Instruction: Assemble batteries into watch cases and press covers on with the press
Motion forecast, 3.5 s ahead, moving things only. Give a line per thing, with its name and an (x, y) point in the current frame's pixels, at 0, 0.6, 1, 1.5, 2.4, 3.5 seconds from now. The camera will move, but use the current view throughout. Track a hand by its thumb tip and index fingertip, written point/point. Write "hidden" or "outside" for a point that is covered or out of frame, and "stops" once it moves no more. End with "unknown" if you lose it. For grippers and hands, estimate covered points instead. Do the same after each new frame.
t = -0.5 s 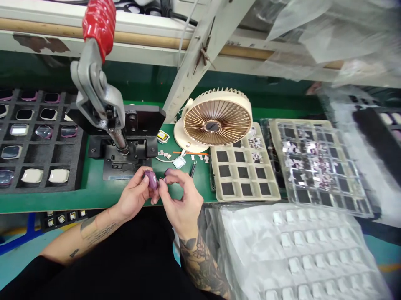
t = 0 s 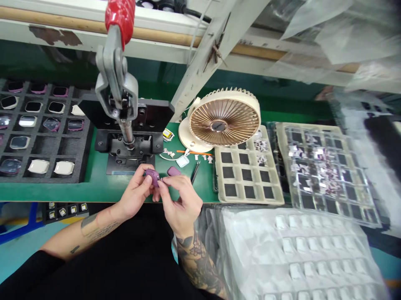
purple watch case: (152, 177) (147, 178) (144, 182) (130, 181) (106, 183) (121, 157)
white watch case: (127, 162) (127, 162) (127, 162) (127, 162) hidden (134, 173)
left hand: (153, 175)/(154, 173) (145, 174)/(152, 173) (141, 179)/(153, 166) (126, 176)/(141, 166) (109, 192)/(116, 176) (126, 176)/(131, 163)
right hand: (161, 184)/(160, 181) (164, 184)/(162, 171) (144, 187)/(142, 176) (137, 188)/(135, 177) (136, 161)/(127, 153) (139, 180)/(128, 167)

